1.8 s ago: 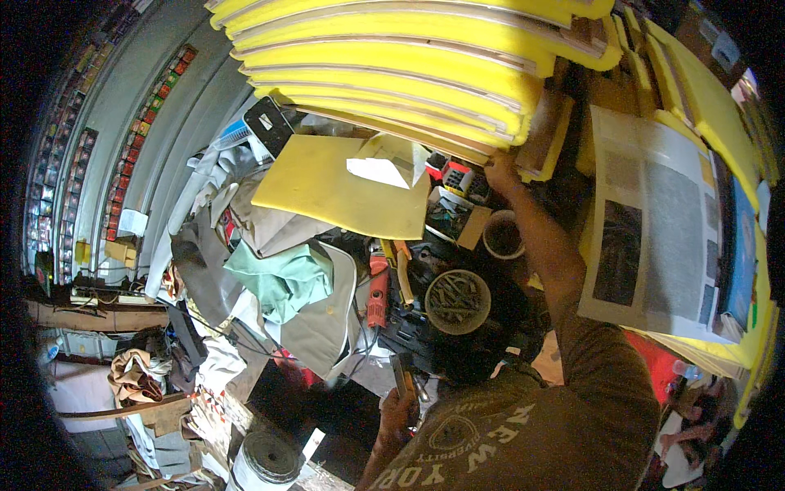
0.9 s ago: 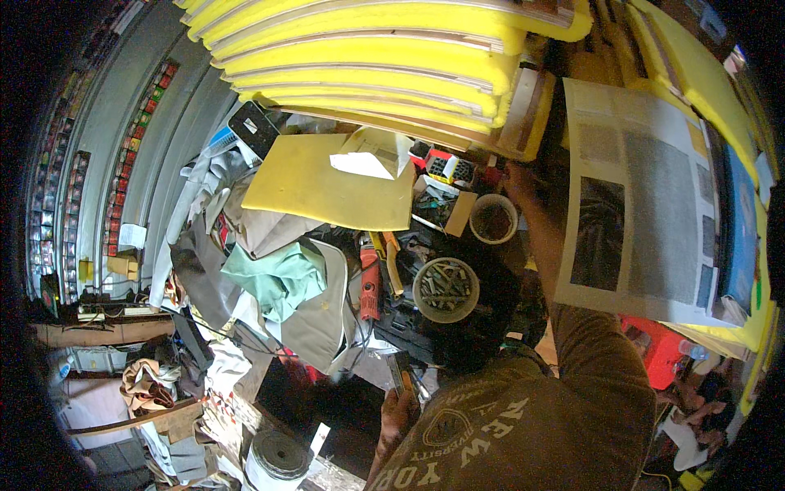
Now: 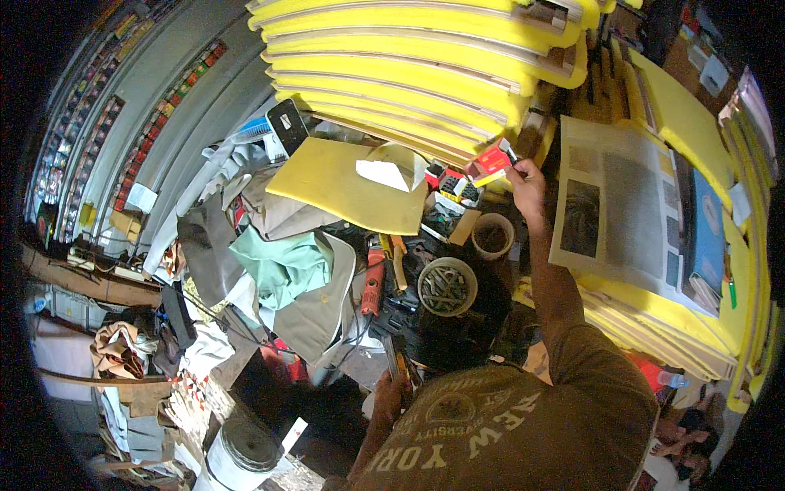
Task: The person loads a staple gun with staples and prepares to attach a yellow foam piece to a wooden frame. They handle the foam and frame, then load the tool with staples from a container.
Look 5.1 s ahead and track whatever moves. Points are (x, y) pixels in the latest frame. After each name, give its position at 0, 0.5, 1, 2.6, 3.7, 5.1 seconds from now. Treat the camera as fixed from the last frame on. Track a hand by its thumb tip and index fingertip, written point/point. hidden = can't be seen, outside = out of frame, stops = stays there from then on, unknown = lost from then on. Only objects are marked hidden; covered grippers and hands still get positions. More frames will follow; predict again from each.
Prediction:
red and yellow staple box: (492, 163) (442, 170) (445, 187) (477, 209) (519, 192) (498, 202)
right hand: (507, 169)/(514, 171) (474, 166)/(479, 167) (480, 182)/(486, 183) (500, 200)/(507, 200) (527, 196)/(535, 200) (504, 211)/(509, 202)

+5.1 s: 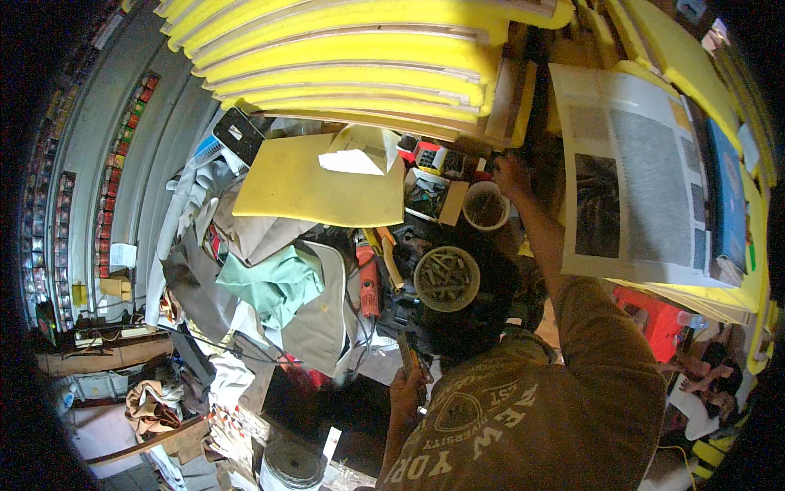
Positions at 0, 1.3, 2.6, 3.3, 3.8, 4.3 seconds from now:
metal and yellow staple gun: (411, 360) (381, 316) (403, 339) (404, 338) (398, 325) (421, 314)
silver strip of staples: hidden hidden hidden hidden (479, 171) (470, 284)
left hand: (416, 369)/(420, 372) (399, 353)/(398, 340) (412, 361)/(413, 353) (414, 359)/(416, 351) (409, 342)/(411, 339) (433, 338)/(430, 319)
right hand: (495, 174)/(499, 162) (503, 169)/(506, 167) (504, 165)/(505, 159) (504, 155)/(502, 142) (514, 170)/(510, 166) (510, 275)/(507, 268)

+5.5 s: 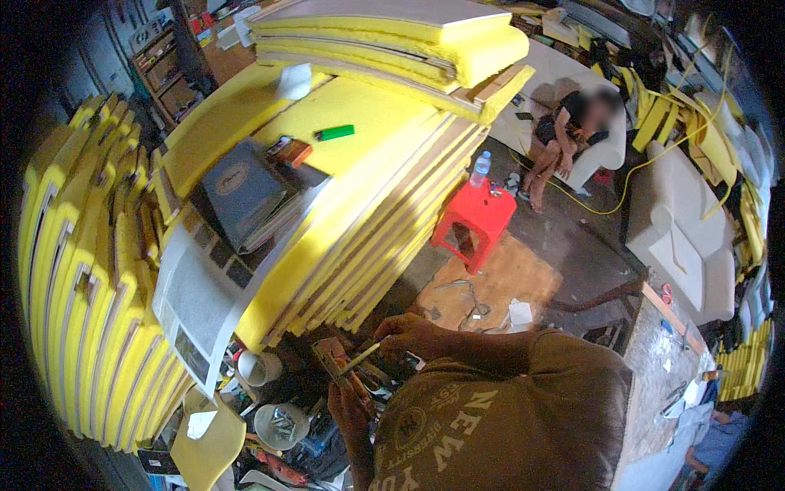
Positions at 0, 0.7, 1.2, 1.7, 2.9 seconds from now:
metal and yellow staple gun: (340, 369) (368, 352) (349, 391) (308, 400) (367, 360)
silver strip of staples: (362, 356) (391, 340) (344, 370) (346, 387) (414, 330)
left hand: (357, 379)/(343, 368) (378, 369)/(374, 358) (354, 400)/(350, 389) (312, 402)/(311, 396) (381, 376)/(378, 364)
right hand: (381, 349)/(378, 347) (412, 351)/(408, 344) (368, 385)/(353, 377) (366, 405)/(356, 397) (428, 353)/(420, 339)

